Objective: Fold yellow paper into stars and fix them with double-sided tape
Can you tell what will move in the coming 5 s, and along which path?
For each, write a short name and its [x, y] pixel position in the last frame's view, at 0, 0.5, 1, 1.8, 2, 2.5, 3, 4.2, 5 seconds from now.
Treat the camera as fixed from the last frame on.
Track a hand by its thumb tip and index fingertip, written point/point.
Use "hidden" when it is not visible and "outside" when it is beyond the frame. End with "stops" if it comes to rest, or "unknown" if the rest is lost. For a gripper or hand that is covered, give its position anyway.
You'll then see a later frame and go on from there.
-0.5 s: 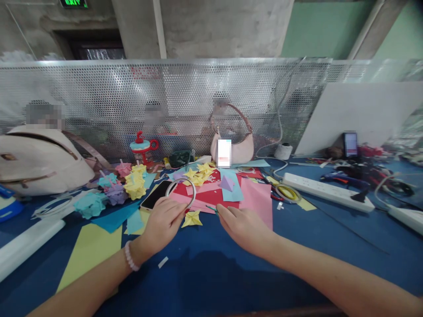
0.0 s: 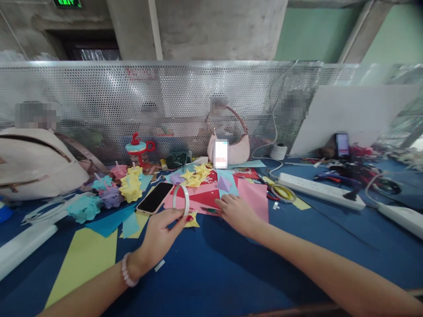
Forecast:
white double-sided tape roll: [181, 202] [192, 218] [194, 219] [194, 219] [195, 222] [194, 228] [178, 192] [180, 196] [180, 196]
yellow folded paper star: [192, 220] [192, 220] [192, 220] [192, 220] [192, 220] [192, 220] [192, 220] [208, 233] [210, 232]
left hand: [187, 216]/[190, 218] [204, 237]/[201, 240] [205, 238]/[201, 241] [205, 239]/[202, 242] [202, 238]/[201, 241] [196, 245]/[194, 254] [175, 207]/[183, 198] [199, 239]/[199, 245] [192, 236]/[196, 243]
right hand: [218, 210]/[216, 206] [213, 224]/[202, 223] [213, 225]/[208, 221] [211, 226]/[209, 225] [213, 223]/[211, 226] [213, 224]/[212, 233] [219, 214]/[212, 211] [208, 235]/[200, 212] [208, 231]/[202, 210]

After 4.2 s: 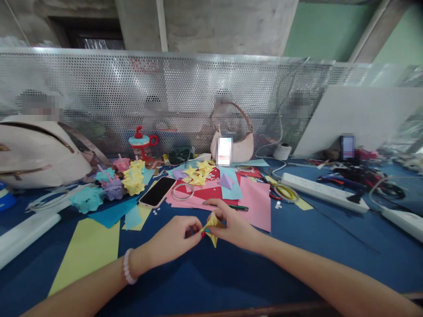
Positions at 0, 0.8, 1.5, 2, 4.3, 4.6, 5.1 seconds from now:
yellow folded paper star: [211, 228] [213, 227] [214, 228] [213, 229] [210, 222] [212, 223] [211, 217]
left hand: [203, 233]/[202, 239] [195, 231]/[199, 237] [199, 231]/[199, 241] [198, 236]/[198, 243] [169, 249]/[169, 253] [179, 191]/[180, 194] [186, 191]/[188, 193]
right hand: [211, 230]/[203, 207] [211, 226]/[206, 205] [211, 229]/[205, 206] [211, 230]/[205, 207] [208, 222]/[204, 204] [209, 222]/[205, 204] [209, 216]/[204, 198]

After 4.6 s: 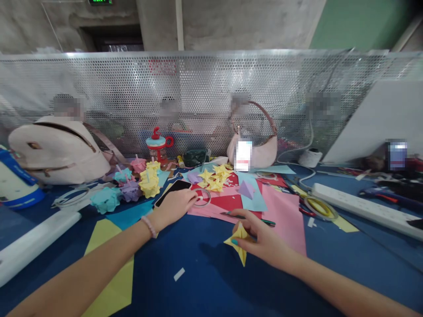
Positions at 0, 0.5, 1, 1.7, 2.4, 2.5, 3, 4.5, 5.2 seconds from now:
yellow folded paper star: [239, 242] [238, 235] [238, 219] [238, 230] [240, 229] [240, 229] [239, 224] [238, 240] [237, 256]
left hand: [199, 199]/[198, 201] [207, 200]/[207, 201] [222, 220]/[220, 229] [222, 228]/[223, 237] [222, 232]/[224, 241] [222, 232]/[225, 241] [224, 230]/[224, 241] [223, 234]/[221, 242] [220, 221]/[227, 210]
right hand: [235, 239]/[229, 217] [235, 232]/[228, 210] [233, 220]/[227, 196] [237, 222]/[232, 225] [236, 225]/[231, 227] [235, 224]/[230, 227] [235, 226]/[228, 227] [236, 231]/[231, 233] [235, 238]/[232, 241]

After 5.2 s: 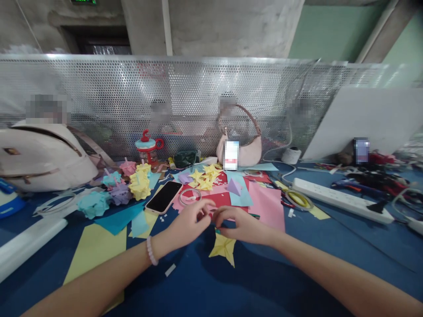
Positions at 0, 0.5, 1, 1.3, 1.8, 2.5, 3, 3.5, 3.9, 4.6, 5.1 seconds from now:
white double-sided tape roll: [190, 196] [190, 196] [190, 187] [191, 188] [192, 192] [194, 195] [196, 191] [194, 190] [193, 190] [189, 184] [205, 215]
green pen-shaped craft knife: hidden [241, 213] [232, 214] [229, 211] [228, 201] [225, 202] [225, 205] [224, 205] [224, 205] [226, 197] [230, 199]
yellow folded paper star: [223, 247] [217, 242] [212, 224] stops
left hand: [207, 216]/[214, 205] [193, 207]/[198, 204] [191, 194]/[191, 193] [194, 195]/[194, 188] [194, 194]/[194, 199] [197, 198]/[193, 209] [196, 199]/[194, 208] [195, 199]/[193, 208] [194, 199]/[190, 209] [192, 195]/[191, 205] [222, 229]/[216, 228]
right hand: [222, 230]/[218, 233] [219, 226]/[214, 230] [226, 211]/[218, 213] [229, 212]/[228, 209] [234, 202]/[230, 203] [228, 205]/[217, 197] [227, 209]/[216, 201] [228, 209]/[216, 202] [229, 210]/[217, 203] [230, 204]/[223, 197] [226, 219]/[219, 214]

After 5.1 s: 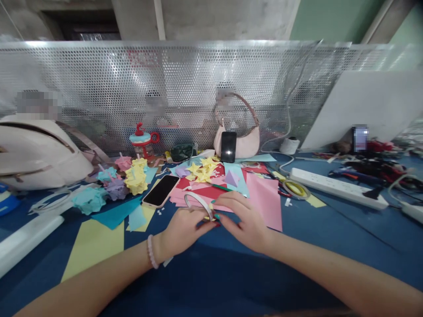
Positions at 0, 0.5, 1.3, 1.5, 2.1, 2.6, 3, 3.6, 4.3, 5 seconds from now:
right hand: [221, 211]/[214, 206] [218, 216]/[214, 216] [217, 216]/[213, 214] [217, 214]/[213, 214] [219, 215]/[215, 215] [218, 216]/[214, 215] [218, 216]/[214, 215] [217, 217]/[214, 218] [218, 215]/[214, 217] [217, 216]/[216, 215]

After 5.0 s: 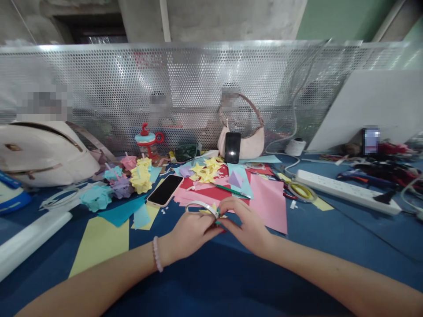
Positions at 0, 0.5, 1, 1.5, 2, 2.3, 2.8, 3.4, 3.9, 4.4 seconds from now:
white double-sided tape roll: [202, 213] [202, 212] [204, 212] [204, 212] [193, 190] stops
yellow folded paper star: [206, 214] [206, 214] [206, 214] [206, 214] [206, 214] [214, 215] [218, 211] [224, 208] stops
left hand: [222, 227]/[215, 226] [221, 226]/[213, 227] [215, 224]/[210, 233] [210, 225]/[203, 235] [197, 199]/[200, 197] [202, 204]/[199, 211] [206, 216]/[207, 227] [215, 225]/[220, 233] stops
right hand: [221, 216]/[220, 215] [221, 215]/[221, 215] [225, 211]/[224, 215] [227, 204]/[225, 210] [222, 214]/[213, 200] [222, 217]/[214, 199] [225, 206]/[221, 190] [222, 217]/[219, 186] stops

